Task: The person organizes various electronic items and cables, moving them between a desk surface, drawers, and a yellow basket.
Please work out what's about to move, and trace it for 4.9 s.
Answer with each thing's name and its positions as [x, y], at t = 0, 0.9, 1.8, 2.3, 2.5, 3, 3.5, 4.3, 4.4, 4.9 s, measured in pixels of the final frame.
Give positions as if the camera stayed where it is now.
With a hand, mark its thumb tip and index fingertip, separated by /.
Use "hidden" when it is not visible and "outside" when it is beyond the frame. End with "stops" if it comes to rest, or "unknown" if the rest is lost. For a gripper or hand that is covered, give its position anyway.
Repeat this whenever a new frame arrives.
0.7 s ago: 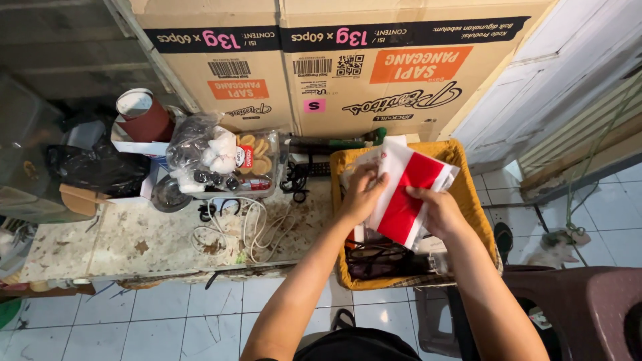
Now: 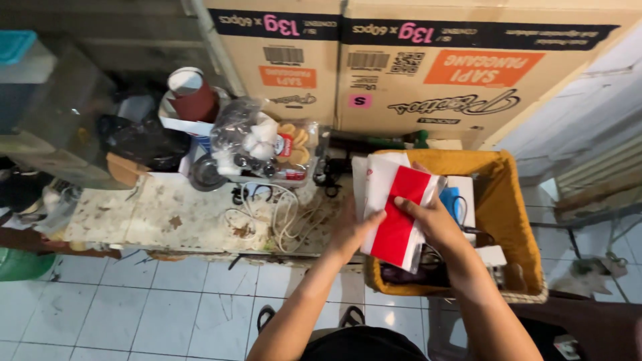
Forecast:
red and white plastic packets: [399, 214] [196, 238] [172, 222] stops
white and orange adapter box: hidden [383, 199] [383, 199] [383, 199] [383, 199] [383, 199] [387, 185] [412, 182] [404, 180] [276, 205]
left hand: [379, 212]/[370, 194] [180, 236]/[186, 230] [177, 226]/[156, 216] [223, 228]/[219, 230] [263, 238]/[253, 236] [368, 230]/[365, 202] [381, 220]/[376, 203] [389, 203]/[385, 176] [383, 201]/[378, 174] [264, 226]/[258, 204]
right hand: [403, 199]/[401, 185] [209, 249]/[221, 240] [187, 243]/[195, 237] [215, 251]/[219, 241] [257, 256]/[256, 244] [380, 201]/[384, 191] [377, 193]/[397, 183] [423, 183]/[422, 167] [419, 176]/[415, 165] [294, 211]/[293, 205]

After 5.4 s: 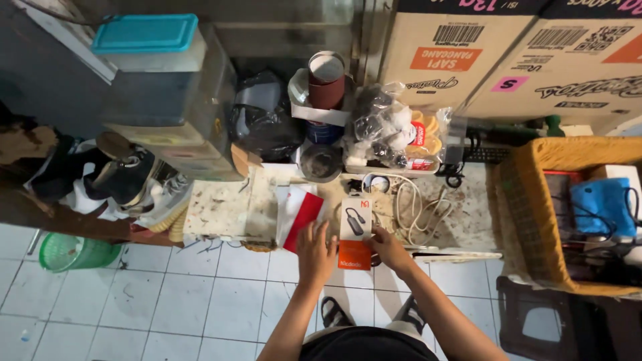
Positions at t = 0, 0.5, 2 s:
white and orange adapter box: [355, 232] [337, 223] [326, 217]
left hand: [335, 236]/[326, 220] [306, 238]/[317, 208] [392, 243]/[394, 232]
right hand: [367, 237]/[364, 234] [345, 228]/[352, 226] [393, 249]/[393, 237]

